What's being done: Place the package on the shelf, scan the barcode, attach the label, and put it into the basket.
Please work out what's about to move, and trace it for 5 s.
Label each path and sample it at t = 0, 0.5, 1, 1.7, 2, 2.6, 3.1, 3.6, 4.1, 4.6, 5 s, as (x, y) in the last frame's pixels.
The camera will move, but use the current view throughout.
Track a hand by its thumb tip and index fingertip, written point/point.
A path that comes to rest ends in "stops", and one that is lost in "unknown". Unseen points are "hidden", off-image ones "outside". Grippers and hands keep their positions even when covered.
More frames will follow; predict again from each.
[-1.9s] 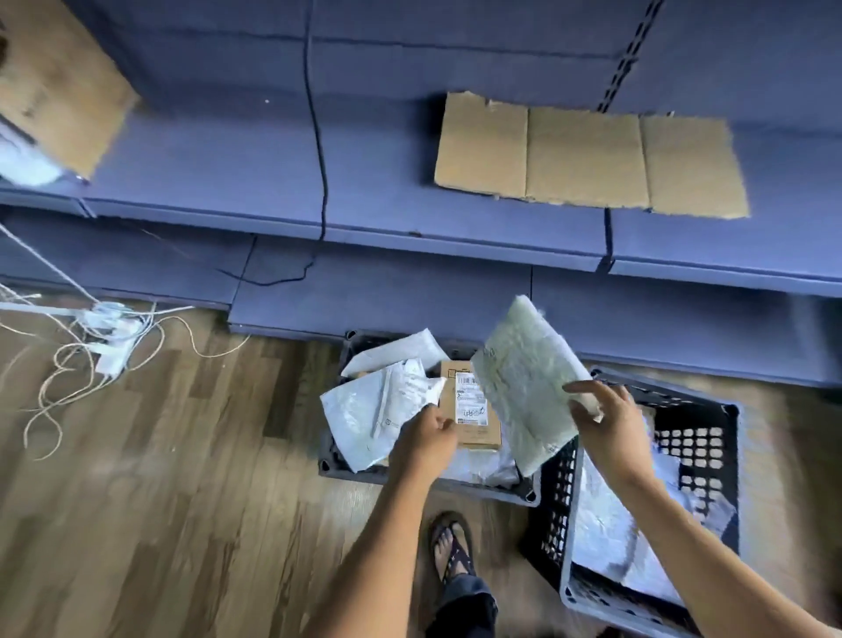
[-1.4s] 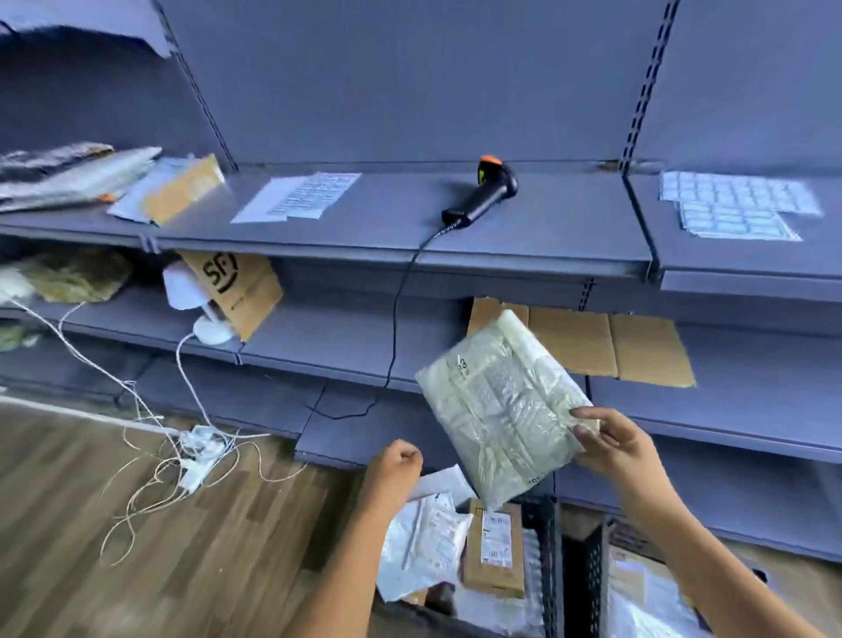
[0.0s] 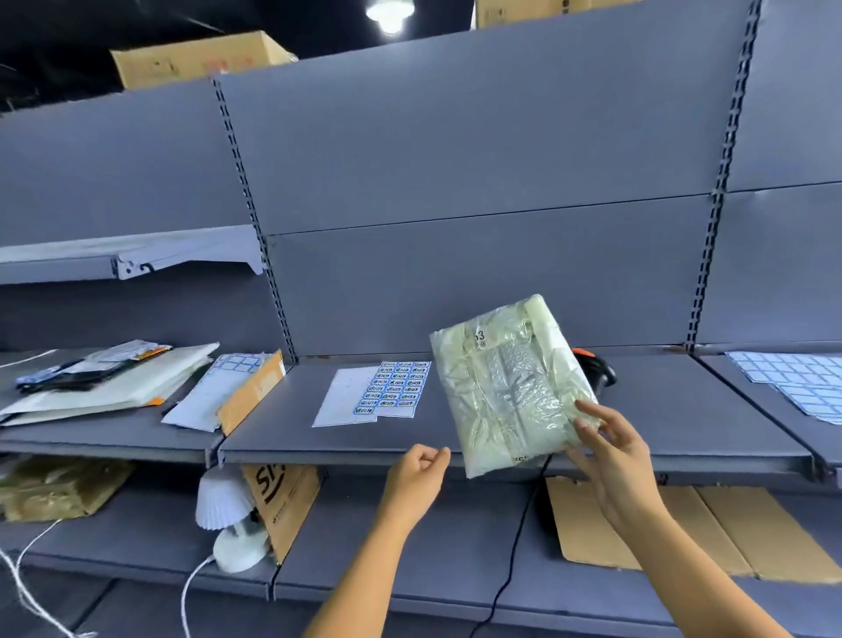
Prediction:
pale plastic mailer package: (513, 384) (480, 333) (457, 315) (483, 313) (476, 316) (468, 332) (472, 356) (470, 378) (468, 382) (458, 381) (472, 379)
left hand: (446, 445)/(445, 459) (455, 375)/(448, 381) (452, 365)/(442, 354) (489, 389)/(460, 344) (429, 346)/(420, 334) (437, 345)/(436, 346) (443, 362)/(434, 375) (438, 378)/(420, 387) (388, 376)/(375, 372) (408, 370)/(394, 368) (454, 377)/(433, 365)
right hand: (575, 422)/(571, 406) (520, 347)/(523, 342) (483, 340)/(502, 314) (479, 337)/(485, 315) (488, 333)/(484, 319) (485, 343)/(493, 333) (494, 363)/(494, 355) (489, 374)/(499, 376) (492, 366)/(507, 356) (474, 365)/(481, 355) (571, 381)/(604, 389)

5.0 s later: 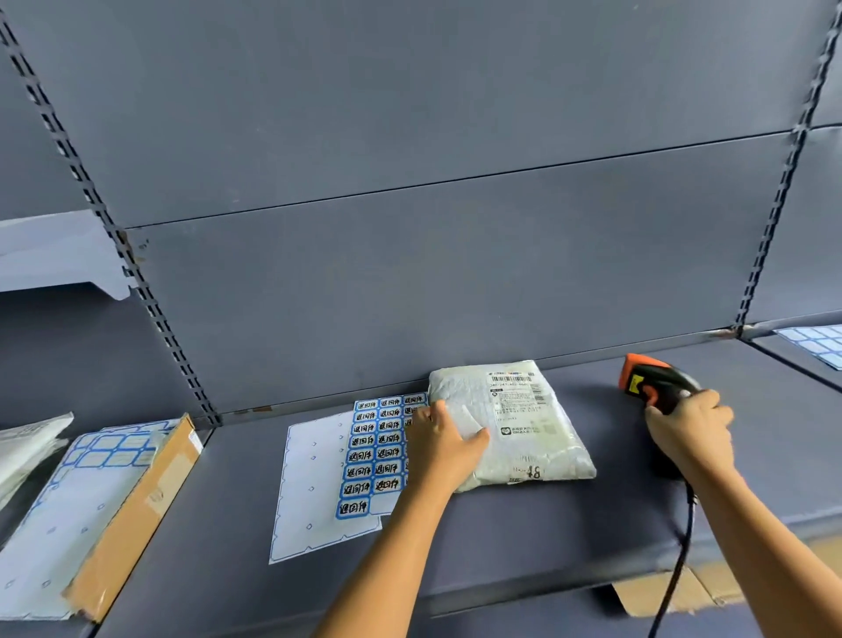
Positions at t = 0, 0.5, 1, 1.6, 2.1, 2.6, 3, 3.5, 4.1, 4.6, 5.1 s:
pale plastic mailer package: (509, 424) (509, 406) (509, 394) (510, 398) (513, 403) (522, 419) stops
black and orange barcode scanner: (664, 401) (616, 392) (593, 384) (641, 398) (656, 402) stops
sheet of blue-bordered printed stickers: (379, 454) (379, 454) (379, 454) (379, 454) (379, 454) (406, 452) (389, 454) (388, 446) (395, 449) (400, 439) (399, 439)
small blue-bordered sticker label: (353, 506) (353, 506) (353, 506) (353, 506) (353, 506) (353, 506) (353, 506) (360, 497) (368, 487) (370, 490) (369, 494)
left hand: (485, 425)/(443, 406) (493, 431)/(447, 408) (499, 423)/(453, 387) (494, 422)/(449, 392) (496, 418)/(452, 404) (409, 496)/(393, 444) (394, 498)/(384, 481) (395, 477)/(397, 474) (388, 477)/(392, 465) (396, 473)/(394, 478) (389, 477)/(390, 489)
right hand: (651, 407)/(697, 413) (590, 409)/(592, 389) (590, 394)/(601, 370) (620, 403)/(625, 407) (635, 387)/(693, 408) (453, 407)/(457, 388) (406, 472)/(409, 445) (390, 462)/(392, 479) (400, 468)/(392, 477) (402, 470)/(396, 487) (397, 478)/(391, 491)

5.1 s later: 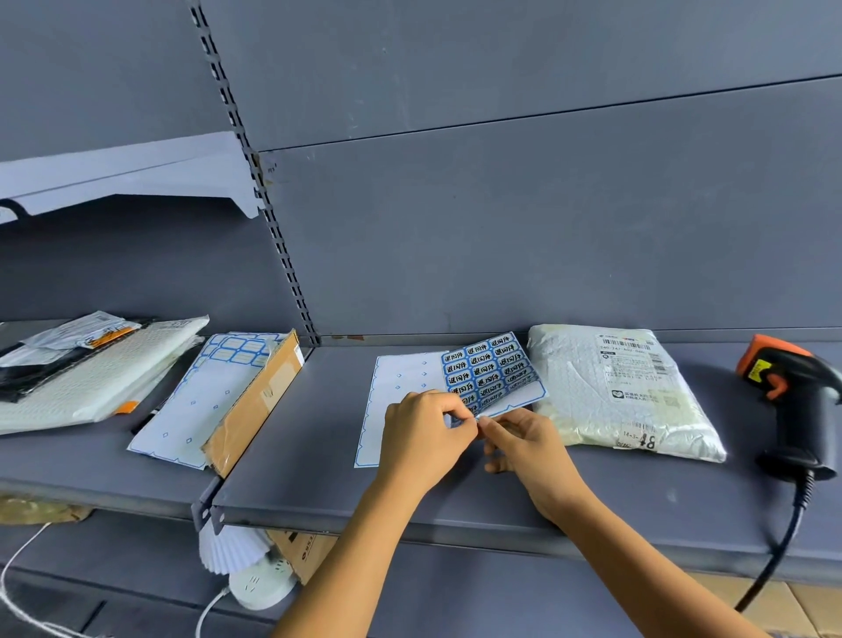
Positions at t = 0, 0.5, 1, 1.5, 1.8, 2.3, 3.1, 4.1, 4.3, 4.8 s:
sheet of blue-bordered printed stickers: (491, 375) (491, 372) (494, 372) (493, 375) (480, 378) (479, 388) stops
small blue-bordered sticker label: (457, 420) (465, 416) (461, 408) (444, 403) (435, 392) (529, 381) (694, 362) (690, 401) (695, 402) (684, 400)
left hand: (470, 414)/(470, 426) (457, 412)/(464, 421) (447, 404)/(458, 414) (428, 399)/(440, 401) (417, 390)/(425, 393) (514, 365)/(511, 377) (637, 411)/(625, 385) (666, 429)/(671, 391) (676, 431)/(681, 397) (649, 409)/(649, 363)
right hand: (478, 418)/(472, 428) (479, 416)/(476, 432) (481, 415)/(477, 428) (481, 414)/(478, 428) (472, 418)/(466, 437) (537, 372)/(538, 390) (711, 378)/(717, 381) (710, 402)/(705, 412) (709, 404)/(709, 415) (688, 422)/(727, 425)

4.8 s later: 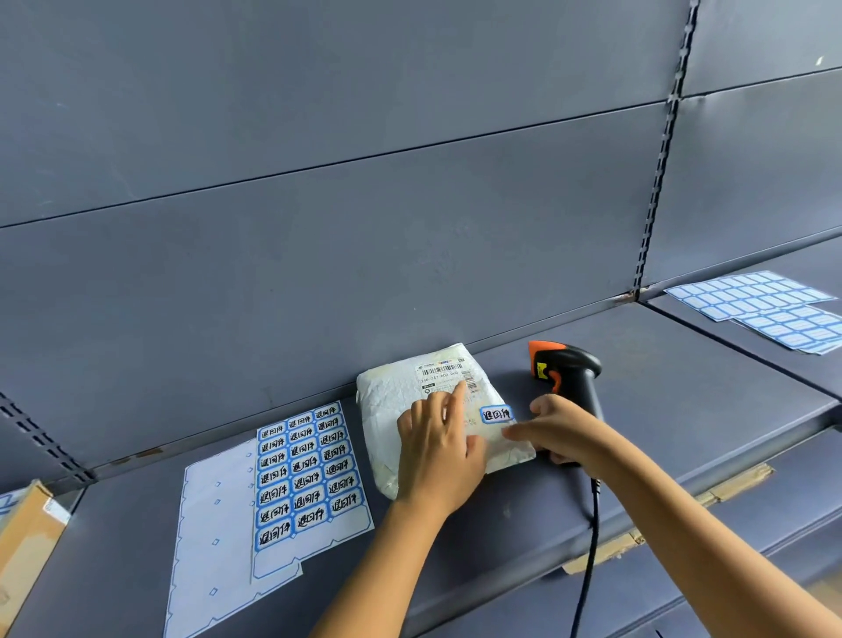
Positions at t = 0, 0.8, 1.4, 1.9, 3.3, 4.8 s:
pale plastic mailer package: (437, 405) (443, 399) (794, 448) outside outside outside
small blue-bordered sticker label: (496, 414) (493, 403) outside hidden outside outside
left hand: (472, 434)/(463, 387) (472, 436)/(495, 400) (684, 534)/(674, 527) outside outside outside
right hand: (504, 432)/(530, 427) (499, 436)/(500, 417) outside unknown

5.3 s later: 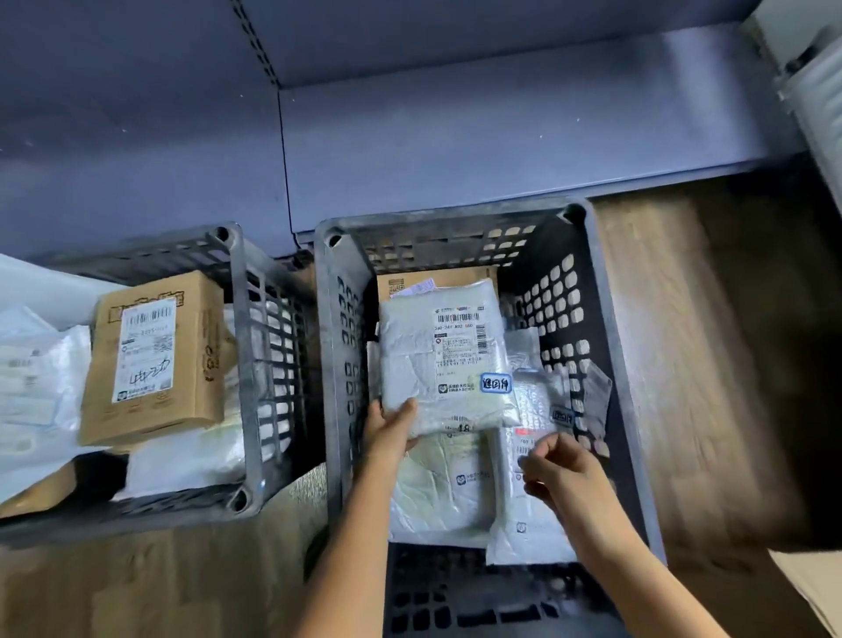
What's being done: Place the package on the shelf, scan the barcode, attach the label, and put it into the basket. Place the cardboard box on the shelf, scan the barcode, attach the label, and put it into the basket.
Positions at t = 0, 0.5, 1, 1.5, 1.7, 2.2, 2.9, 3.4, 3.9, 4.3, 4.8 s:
left hand: (417, 395)/(403, 399) (253, 500)/(263, 478) outside outside (7, 476)/(39, 462) (10, 495)/(41, 480) unknown
right hand: (518, 466)/(535, 463) (368, 566)/(389, 572) (18, 555)/outside (32, 451)/(71, 450) (106, 405)/(155, 413) (143, 398)/(209, 399) unknown

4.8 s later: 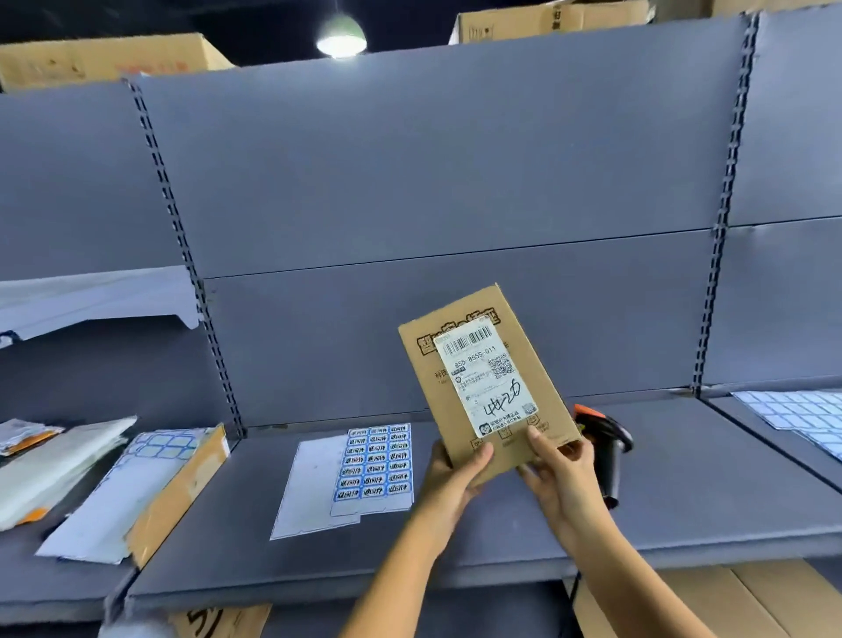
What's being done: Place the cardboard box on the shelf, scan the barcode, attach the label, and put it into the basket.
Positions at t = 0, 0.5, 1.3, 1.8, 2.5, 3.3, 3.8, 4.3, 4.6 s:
black and orange barcode scanner: (605, 447) (601, 450) (506, 397) (512, 395) (594, 437) (575, 436) stops
small brown cardboard box with shipping label: (487, 383) (464, 382) (463, 394) (465, 395) (467, 395) (459, 428) (448, 438) stops
left hand: (497, 450)/(479, 433) (455, 440)/(448, 421) (458, 448)/(452, 426) (458, 448)/(452, 429) (459, 448)/(452, 429) (403, 425)/(411, 454) (406, 496)/(399, 450) (407, 484)/(405, 459) (403, 481)/(399, 463)
right hand: (520, 428)/(536, 421) (583, 464)/(616, 478) (491, 430)/(514, 407) (497, 427)/(520, 408) (593, 441)/(597, 459) (501, 429)/(493, 425) (487, 427)/(485, 413) (405, 486)/(406, 482) (400, 479)/(402, 473)

